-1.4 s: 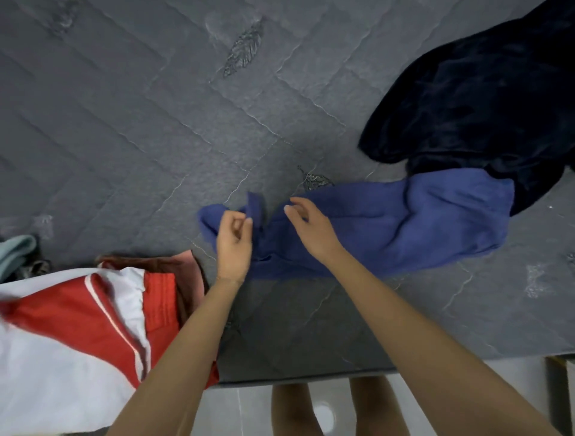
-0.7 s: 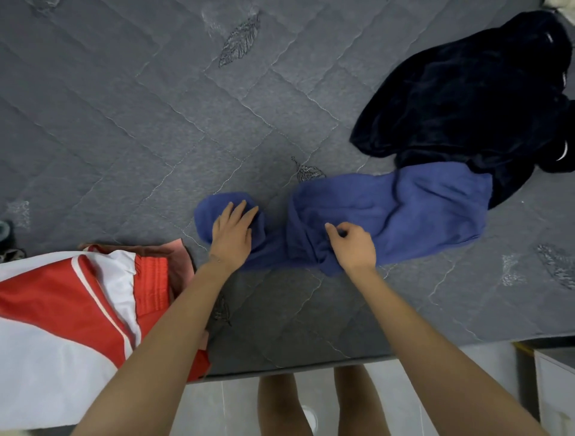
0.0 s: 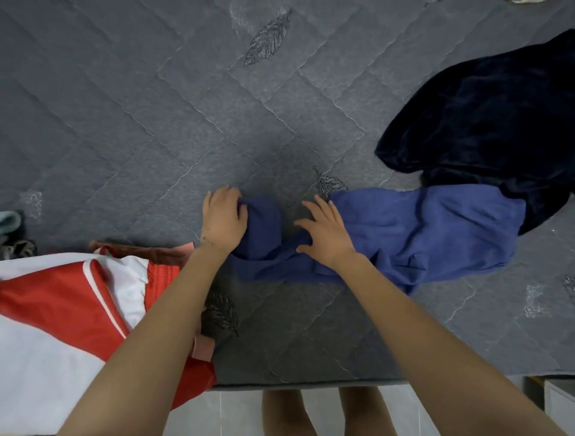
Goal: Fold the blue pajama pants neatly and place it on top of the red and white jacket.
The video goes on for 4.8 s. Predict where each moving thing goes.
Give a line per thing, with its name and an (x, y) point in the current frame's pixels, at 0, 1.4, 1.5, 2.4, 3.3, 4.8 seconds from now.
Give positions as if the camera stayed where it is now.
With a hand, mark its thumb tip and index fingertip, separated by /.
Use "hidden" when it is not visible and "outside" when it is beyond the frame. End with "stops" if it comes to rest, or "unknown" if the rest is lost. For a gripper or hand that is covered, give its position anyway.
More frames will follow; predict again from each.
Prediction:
blue pajama pants: (373, 234) (349, 226) (351, 224) (342, 228) (341, 225) (350, 231)
left hand: (239, 206)/(237, 206) (209, 178)/(195, 152) (210, 173)/(198, 168) (211, 189)/(199, 163) (299, 205)/(303, 181) (324, 233)/(331, 235)
right hand: (299, 245)/(296, 223) (359, 184)/(356, 186) (359, 184)/(356, 186) (325, 188)/(332, 182) (348, 188)/(353, 182) (353, 234)/(350, 206)

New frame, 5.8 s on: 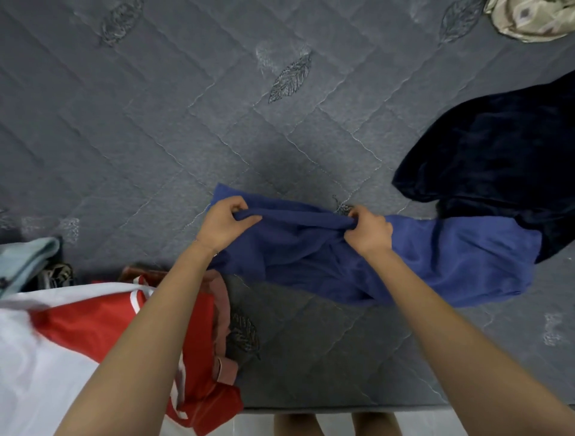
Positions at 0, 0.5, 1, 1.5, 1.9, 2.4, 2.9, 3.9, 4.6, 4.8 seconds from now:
blue pajama pants: (368, 256) (367, 250) (359, 252) (359, 255) (362, 260) (370, 258) (377, 258) (468, 256) (397, 252) (369, 249)
left hand: (258, 217)/(246, 221) (247, 195)/(241, 183) (274, 246)/(276, 246) (251, 263)/(258, 255) (315, 269)/(319, 245) (385, 267)/(381, 236) (445, 267)/(436, 241) outside (430, 226)/(431, 238) (386, 227)/(377, 232)
right hand: (354, 230)/(348, 222) (339, 212)/(348, 200) (349, 278)/(366, 265) (382, 288)/(373, 290) (378, 282)/(384, 260) (441, 268)/(455, 242) (494, 259)/(542, 239) outside (455, 242)/(443, 230) (390, 252)/(372, 240)

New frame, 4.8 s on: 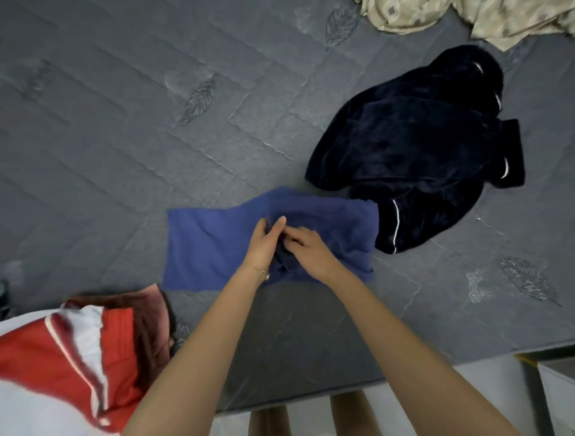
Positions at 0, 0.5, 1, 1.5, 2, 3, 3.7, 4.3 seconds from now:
blue pajama pants: (274, 241) (245, 242) (249, 241) (248, 242) (251, 238) (203, 248) (209, 245) (216, 245)
left hand: (285, 218)/(284, 225) (181, 230)/(181, 230) (276, 265)/(279, 242) (318, 278)/(329, 249) (312, 300)/(320, 297) (180, 238)/(193, 230) (170, 252)/(162, 256) (199, 252)/(194, 242)
right hand: (289, 240)/(275, 233) (268, 256)/(280, 220) (308, 218)/(330, 206) (318, 199)/(320, 209) (316, 176)/(324, 189) (209, 230)/(210, 210) (226, 241)/(239, 226) (239, 238)/(242, 231)

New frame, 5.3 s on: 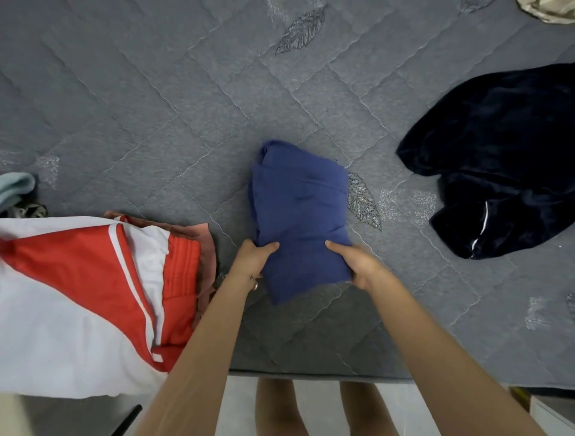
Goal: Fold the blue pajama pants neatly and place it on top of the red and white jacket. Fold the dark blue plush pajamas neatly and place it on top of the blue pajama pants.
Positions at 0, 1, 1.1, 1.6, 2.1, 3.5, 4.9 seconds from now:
blue pajama pants: (301, 220) (298, 181) (299, 181) (304, 198) (293, 197) (133, 256) (60, 273)
left hand: (279, 241)/(276, 238) (292, 183)/(281, 160) (285, 178)/(253, 155) (282, 178)/(278, 181) (244, 193)/(234, 201) outside outside
right hand: (322, 242)/(322, 244) (315, 183)/(324, 163) (317, 181)/(335, 160) (318, 183)/(322, 187) (318, 212)/(329, 202) (53, 323)/(120, 289) outside

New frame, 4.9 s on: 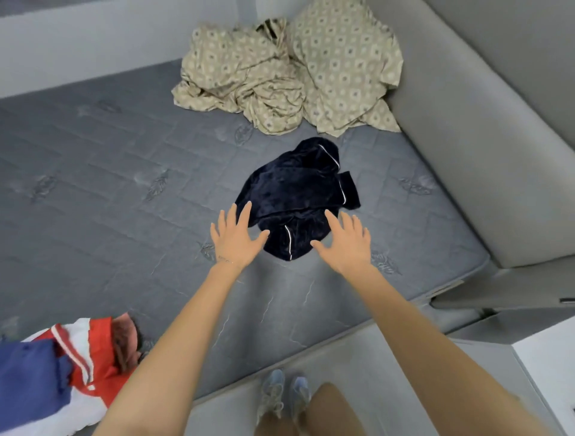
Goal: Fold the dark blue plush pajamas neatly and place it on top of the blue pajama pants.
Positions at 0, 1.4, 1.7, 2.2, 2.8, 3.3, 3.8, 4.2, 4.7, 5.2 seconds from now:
dark navy plush pajama top: (298, 196) (292, 200) (279, 190) (181, 215) (172, 280) (182, 276) (166, 279) (158, 276) (160, 276) (168, 276)
left hand: (266, 229)/(247, 202) (265, 197)/(263, 191) (245, 164)/(243, 159) (108, 189)/(104, 186) (119, 253)/(115, 253) (150, 253)/(146, 244) (109, 249)/(104, 255) (101, 254)/(100, 249) (108, 234)/(96, 242) (126, 263)/(122, 248)
right hand: (314, 238)/(329, 208) (307, 190)/(305, 188) (277, 154)/(287, 159) (146, 176)/(162, 175) (161, 256)/(170, 252) (156, 257)/(150, 236) (135, 254)/(136, 239) (119, 227)/(127, 231) (124, 237)/(119, 200) (116, 219)/(127, 224)

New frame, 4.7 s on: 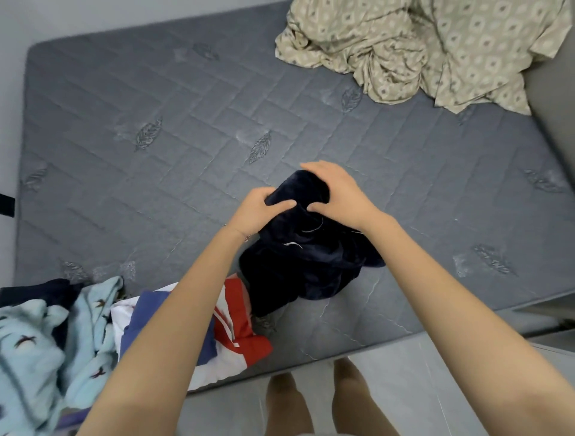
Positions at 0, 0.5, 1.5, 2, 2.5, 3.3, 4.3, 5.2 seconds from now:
dark navy plush pajama top: (301, 247) (308, 248) (320, 226) (328, 223) (358, 195) outside (342, 230) (345, 218)
left hand: (293, 202)/(284, 210) (303, 235)/(283, 216) (267, 197)/(273, 197) (270, 246)/(261, 225) (277, 139)/(265, 153) outside/(431, 70) (287, 173)/(278, 158) (388, 182)/(390, 171)
right hand: (308, 207)/(304, 166) (304, 187)/(320, 194) (344, 157)/(353, 163) (363, 142)/(382, 157) (439, 56)/(468, 87) outside (356, 163)/(364, 147) (399, 199)/(399, 202)

